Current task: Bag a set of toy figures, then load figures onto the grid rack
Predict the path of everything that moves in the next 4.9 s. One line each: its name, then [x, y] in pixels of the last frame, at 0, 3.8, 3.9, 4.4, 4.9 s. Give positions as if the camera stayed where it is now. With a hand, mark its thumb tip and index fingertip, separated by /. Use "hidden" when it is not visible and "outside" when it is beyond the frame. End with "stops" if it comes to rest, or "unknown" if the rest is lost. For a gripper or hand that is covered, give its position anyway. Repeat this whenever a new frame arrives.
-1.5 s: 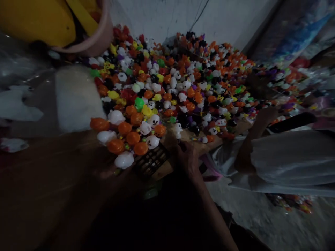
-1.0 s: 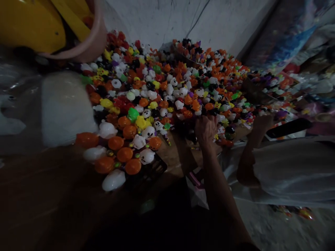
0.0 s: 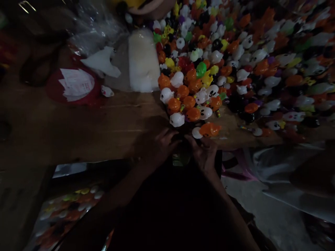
orange pumpkin figure with white collar: [208, 130] [184, 132] stops
white ghost figure with orange collar: hidden [243, 108] [229, 122] [205, 130] [204, 133]
right hand: [186, 135]/[187, 140] [229, 123]/[225, 122] [213, 136]/[211, 134] [192, 135]/[191, 136] [190, 135]/[188, 135]

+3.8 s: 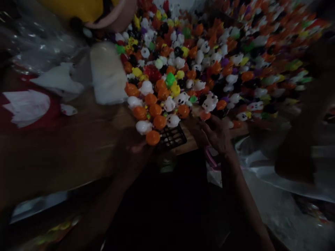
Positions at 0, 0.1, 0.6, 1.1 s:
white ghost figure with orange collar: [209, 105] [199, 119] [179, 131] [180, 135]
right hand: [200, 120]/[198, 120] [187, 136]/[187, 134] [167, 138]/[168, 139] [166, 139]/[165, 139]

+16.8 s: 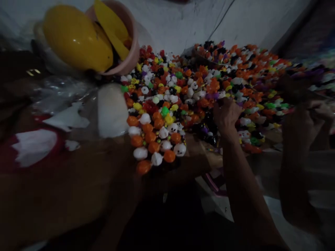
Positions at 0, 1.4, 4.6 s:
right hand: [212, 105]/[214, 104] [195, 162]/[189, 159] [205, 95]/[210, 97]

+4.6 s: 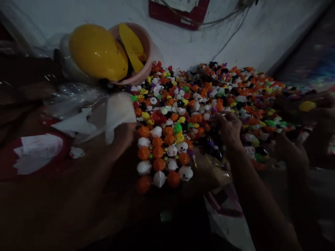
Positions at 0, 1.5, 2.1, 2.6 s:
orange pumpkin figure with white collar: hidden [205, 158] [181, 194] [169, 181]
left hand: [140, 131]/[142, 129] [138, 116]/[138, 108] [139, 195]/[144, 185] [148, 193]/[149, 184]
right hand: [215, 111]/[219, 113] [206, 171]/[205, 168] [167, 203]/[168, 201] [150, 191]/[152, 191]

